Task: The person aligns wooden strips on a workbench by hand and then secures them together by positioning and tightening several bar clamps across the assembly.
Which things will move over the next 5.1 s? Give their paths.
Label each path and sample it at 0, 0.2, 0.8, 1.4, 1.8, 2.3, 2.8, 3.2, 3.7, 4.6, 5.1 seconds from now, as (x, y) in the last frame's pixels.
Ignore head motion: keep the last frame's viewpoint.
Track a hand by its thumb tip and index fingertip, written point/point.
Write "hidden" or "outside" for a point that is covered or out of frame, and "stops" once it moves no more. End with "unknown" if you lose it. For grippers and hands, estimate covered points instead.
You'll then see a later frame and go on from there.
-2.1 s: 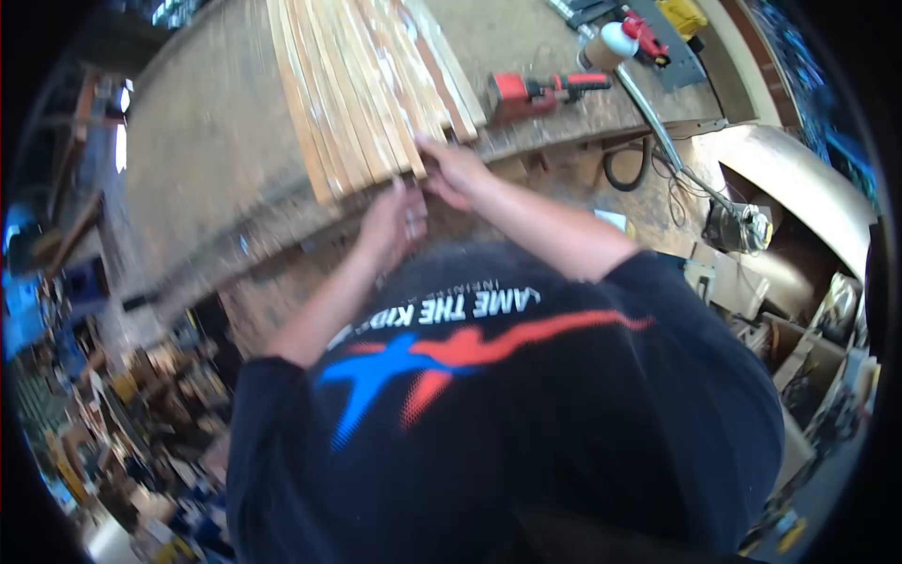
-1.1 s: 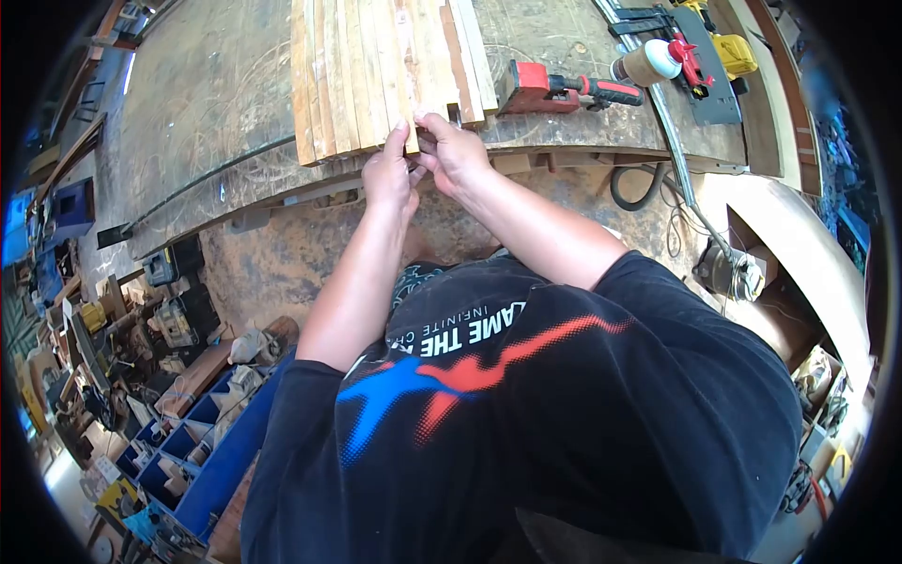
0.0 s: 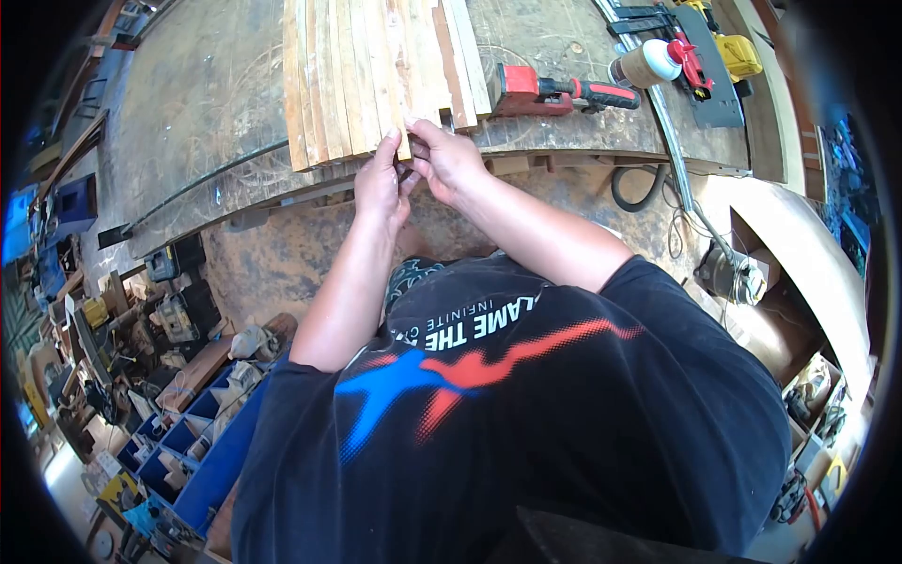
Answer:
wide bundle of glued wooden strips: (359, 70) (356, 64) (350, 63) (353, 4) outside outside (356, 67) (355, 71) (359, 58) (362, 52) outside
narrow bundle of wooden strips: (459, 59) (459, 59) (459, 59) outside outside outside (459, 57) (455, 59) (460, 54) (457, 45) outside
left hand: (390, 132)/(402, 136) (386, 134)/(398, 138) (375, 135)/(390, 143) (384, 115)/(401, 115) (390, 112)/(401, 110) (389, 111)/(399, 110) (389, 110)/(400, 108) (389, 112)/(399, 110) (392, 112)/(399, 114) (387, 117)/(409, 119) (328, 195)/(300, 183)
right hand: (410, 124)/(409, 127) (402, 127)/(403, 129) (472, 123)/(470, 120) (447, 96)/(443, 103) (440, 100)/(441, 102) (441, 102)/(448, 105) (441, 104)/(449, 105) (444, 107)/(451, 107) (461, 103)/(455, 114) (442, 117)/(443, 127) (460, 185)/(461, 153)

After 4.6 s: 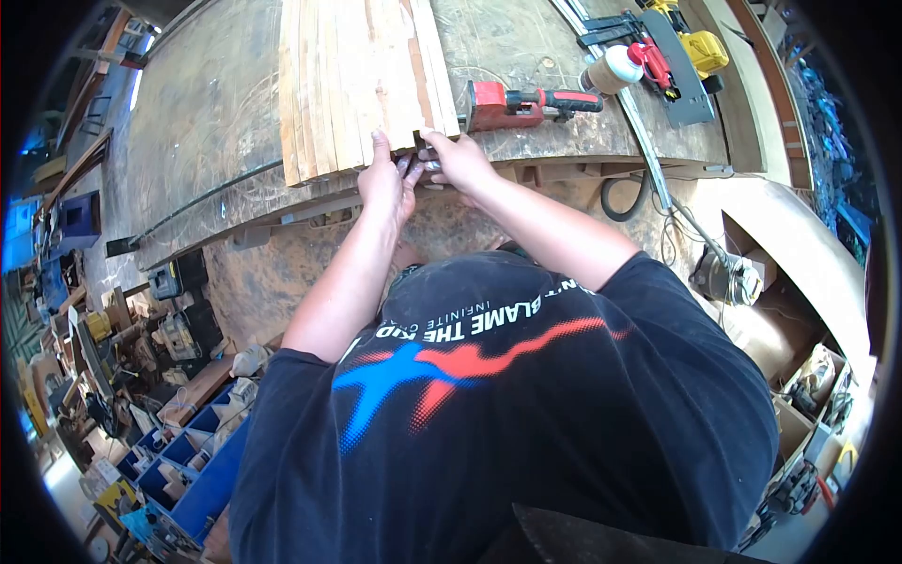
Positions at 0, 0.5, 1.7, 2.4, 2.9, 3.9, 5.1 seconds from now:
wide bundle of glued wooden strips: (350, 78) (333, 16) (331, 26) (348, 47) (332, 95) (334, 78) (337, 13)
narrow bundle of wooden strips: (430, 68) outside (403, 5) (424, 43) (408, 70) (416, 76) (419, 14)
left hand: (374, 135)/(395, 137) (322, 204)/(298, 195) (271, 30)/(281, 40) (281, 43)/(274, 49) (330, 184)/(306, 146) (368, 165)/(367, 134) (367, 167)/(365, 134)
right hand: (421, 133)/(424, 143) (436, 189)/(438, 163) (408, 17)/(444, 18) (414, 10)/(429, 3) (412, 157)/(407, 126) (379, 173)/(376, 119) (378, 175)/(375, 120)

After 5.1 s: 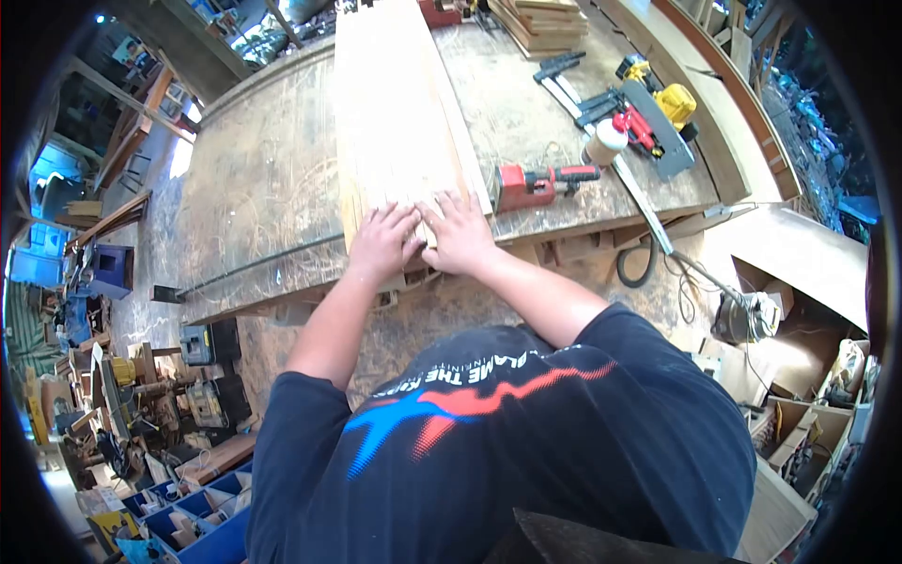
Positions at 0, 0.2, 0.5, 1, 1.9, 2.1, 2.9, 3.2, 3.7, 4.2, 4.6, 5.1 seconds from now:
wide bundle of glued wooden strips: (390, 110) (393, 108) (389, 113) (385, 123) (397, 154) (396, 157) (388, 170) (392, 161) (384, 163) (387, 160) (392, 137) (396, 116)
narrow bundle of wooden strips: (454, 113) (454, 107) (457, 106) (457, 122) (465, 150) (464, 154) (465, 179) (464, 146) (456, 141) (455, 128) stops
left hand: (418, 240)/(416, 213) (419, 239)/(416, 212) (418, 237)/(418, 212) (417, 238)/(416, 215) (422, 243)/(420, 212) (422, 239)/(419, 211) (424, 238)/(421, 210) (424, 237)/(422, 210) (423, 238)/(421, 209) (435, 236)/(418, 209) (434, 229)/(416, 212) (430, 228)/(412, 217)
right hand: (428, 247)/(424, 201) (431, 247)/(426, 199) (441, 246)/(441, 188) (441, 249)/(440, 190) (440, 235)/(433, 193) (437, 234)/(431, 193) (415, 180)/(464, 155) (427, 159)/(480, 133) (425, 162)/(471, 150) (446, 221)/(418, 193) (442, 214)/(433, 205) (452, 212)/(431, 208)

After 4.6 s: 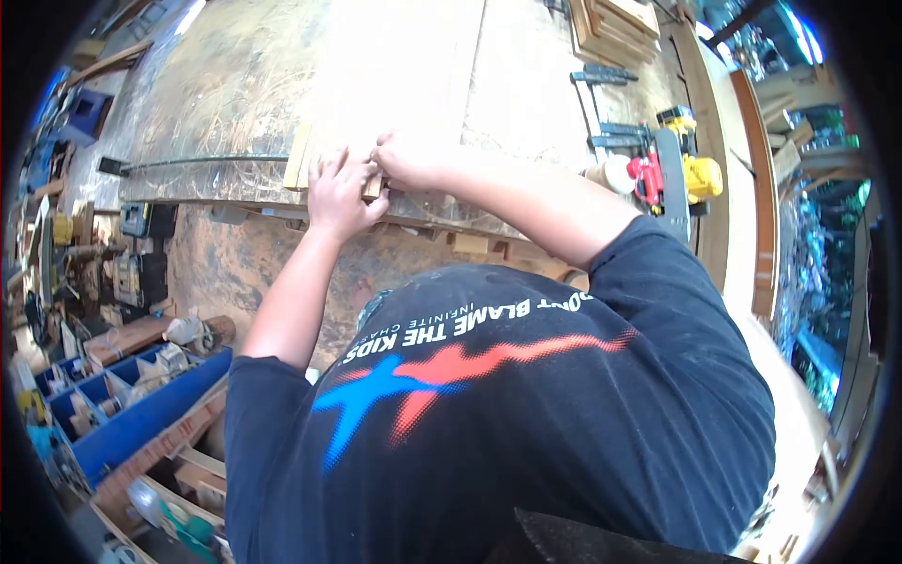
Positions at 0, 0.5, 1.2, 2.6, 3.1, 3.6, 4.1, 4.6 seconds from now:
wide bundle of glued wooden strips: (381, 73) (397, 52) (377, 90) (378, 39) (381, 53) (361, 128) (363, 127) (356, 117)
narrow bundle of wooden strips: (462, 78) (462, 78) (462, 78) (463, 59) (456, 75) (449, 138) (450, 147) (445, 140)
left hand: (382, 190)/(370, 165) (378, 188)/(363, 169) (377, 188)/(360, 172) (360, 204)/(365, 155) (360, 202)/(374, 160) (367, 201)/(373, 161) (369, 201)/(374, 162) (393, 204)/(400, 165)
right hand: (397, 178)/(392, 165) (408, 181)/(387, 168) (403, 183)/(386, 167) (449, 36)/(454, 54) (438, 50)/(440, 53) (453, 52)/(436, 54) stops

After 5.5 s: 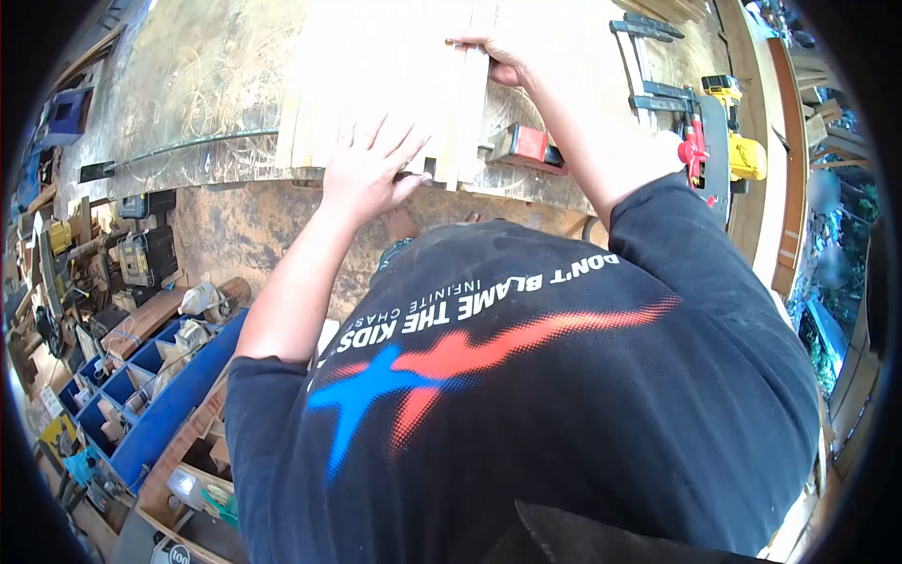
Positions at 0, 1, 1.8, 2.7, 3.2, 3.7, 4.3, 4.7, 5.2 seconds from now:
wide bundle of glued wooden strips: (369, 70) (365, 73) (364, 70) (366, 94) (365, 100) outside (389, 2) (360, 50) (356, 43)
narrow bundle of wooden strips: (471, 87) (455, 83) (457, 76) (474, 80) outside stops
single pale wooden strip: hidden hidden hidden hidden hidden hidden outside (426, 37) (422, 50)
left hand: (421, 176)/(424, 130) (414, 177)/(425, 127) (421, 173)/(425, 125) (420, 154)/(428, 158) (421, 156)/(433, 160) (417, 156)/(433, 163) (392, 148)/(410, 159) (379, 151)/(392, 152) (381, 164)/(397, 167)
right hand: (458, 32)/(448, 35) (441, 66)/(435, 66) (446, 65)/(439, 65) (454, 108)/(453, 109) (479, 94)/(496, 76) (457, 195)/(448, 181) (472, 193)/(469, 183) (435, 189)/(411, 148) (398, 154)/(394, 170)

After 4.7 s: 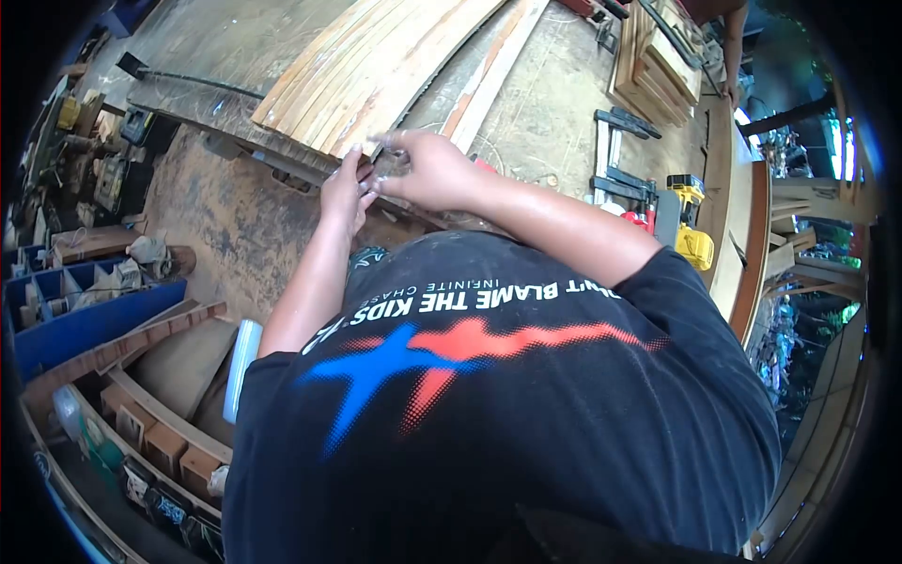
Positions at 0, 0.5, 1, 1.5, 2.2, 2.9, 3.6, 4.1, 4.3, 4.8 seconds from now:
wide bundle of glued wooden strips: (378, 63) (378, 58) (408, 22) (409, 24) (404, 21) (346, 80) (340, 90) (353, 79) (354, 79) (356, 97)
narrow bundle of wooden strips: (493, 73) (493, 73) (493, 73) (493, 73) (493, 73) (493, 73) (493, 73) (493, 73) (456, 162) (423, 158)
single pale wooden strip: (430, 68) (423, 79) (451, 38) (449, 42) (465, 55) (401, 125) (387, 122) (392, 114) stops
left hand: (355, 148)/(366, 159) (352, 161)/(364, 170) (351, 150)/(369, 176) (363, 139)/(388, 162) (343, 146)/(361, 171) (316, 140)/(334, 163) (330, 144)/(346, 153) (243, 93)/(252, 88) (264, 116)/(270, 95) (284, 127)/(288, 102)
right hand: (385, 184)/(380, 147) (368, 151)/(360, 165) (367, 140)/(359, 160) (374, 141)/(370, 160) (396, 150)/(386, 162) (379, 167)/(376, 167) (357, 162)/(360, 157) (452, 196)/(445, 197) (447, 188)/(442, 185) (414, 177)/(406, 175)

